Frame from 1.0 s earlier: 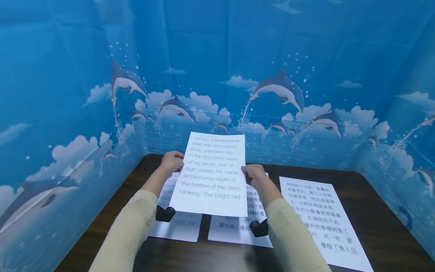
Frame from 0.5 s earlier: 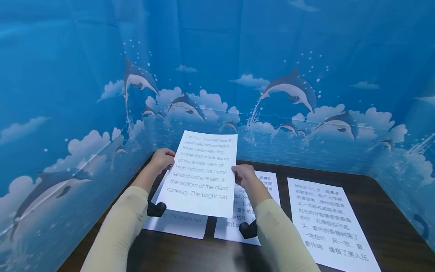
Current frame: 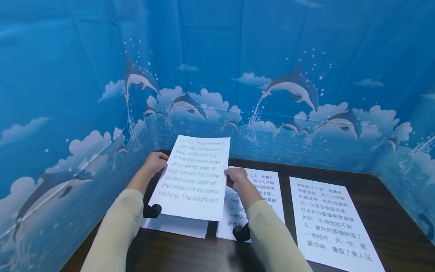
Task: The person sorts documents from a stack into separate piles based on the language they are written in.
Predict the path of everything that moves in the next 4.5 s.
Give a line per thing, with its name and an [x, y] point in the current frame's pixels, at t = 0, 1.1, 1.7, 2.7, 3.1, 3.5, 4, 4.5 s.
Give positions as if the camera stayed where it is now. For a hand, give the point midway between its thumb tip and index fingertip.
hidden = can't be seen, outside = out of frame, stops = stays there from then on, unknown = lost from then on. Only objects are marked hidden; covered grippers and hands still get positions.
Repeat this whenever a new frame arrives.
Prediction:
white sheet with English text: [195, 175] [190, 194] [189, 198] stops
left hand: [163, 162] [158, 178] [158, 184] [155, 184] [155, 176] [166, 168] [185, 164] [199, 168]
right hand: [220, 172] [212, 193] [210, 196] [214, 193] [221, 187] [235, 179] [252, 172] [272, 173]

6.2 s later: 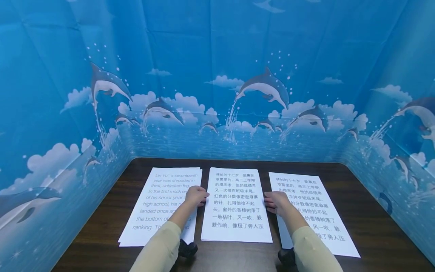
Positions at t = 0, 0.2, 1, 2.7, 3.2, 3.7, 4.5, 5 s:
white sheet with Chinese text: [236, 202] [235, 203] [234, 206] [268, 175] [290, 180] [303, 190] [307, 204] [307, 208]
left hand: [202, 194] [202, 193] [203, 198] [232, 171] [252, 175] [262, 185] [270, 199] [270, 203]
right hand: [264, 196] [263, 195] [256, 199] [294, 175] [317, 182] [328, 192] [335, 202] [332, 205]

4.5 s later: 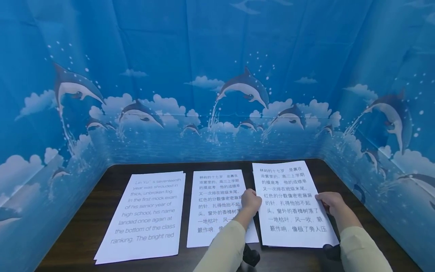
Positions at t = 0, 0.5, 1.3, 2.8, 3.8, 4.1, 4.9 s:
left hand: [254, 198] [255, 203] [256, 203] [204, 177] [184, 185] [185, 192] [188, 196]
right hand: [314, 197] [312, 200] [313, 201] [282, 172] [253, 179] [248, 186] [246, 194]

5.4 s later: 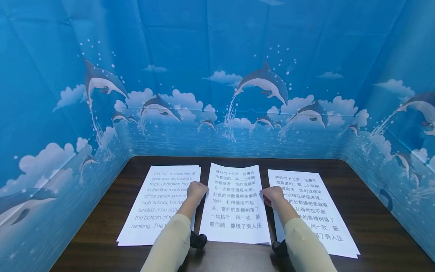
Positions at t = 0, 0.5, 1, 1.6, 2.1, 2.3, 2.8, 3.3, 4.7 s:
white sheet with Chinese text: [235, 202] [235, 204] [229, 202] [236, 183] [257, 175] [265, 175] [285, 179] [300, 192] [309, 211]
left hand: [202, 190] [205, 192] [199, 188] [203, 172] [220, 165] [227, 165] [246, 168] [259, 179] [267, 200]
right hand: [258, 193] [256, 195] [252, 193] [260, 177] [279, 170] [288, 170] [308, 175] [323, 187] [331, 205]

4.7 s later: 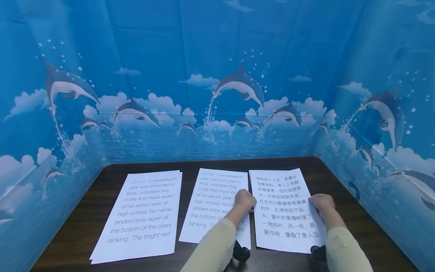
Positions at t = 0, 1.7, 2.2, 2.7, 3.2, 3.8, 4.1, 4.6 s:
left hand: [248, 200] [234, 185] [212, 175] [194, 175] [187, 186] [188, 194] [188, 196] [190, 198]

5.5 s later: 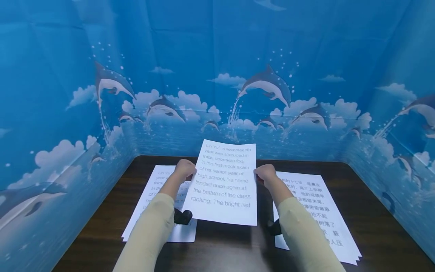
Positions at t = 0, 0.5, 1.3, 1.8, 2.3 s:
white sheet with English text: [225, 181] [203, 179] [179, 181] [174, 186] [173, 196]
left hand: [191, 171] [170, 169] [145, 172] [139, 179] [142, 185]
right hand: [251, 173] [230, 169] [207, 174] [201, 180] [198, 189]

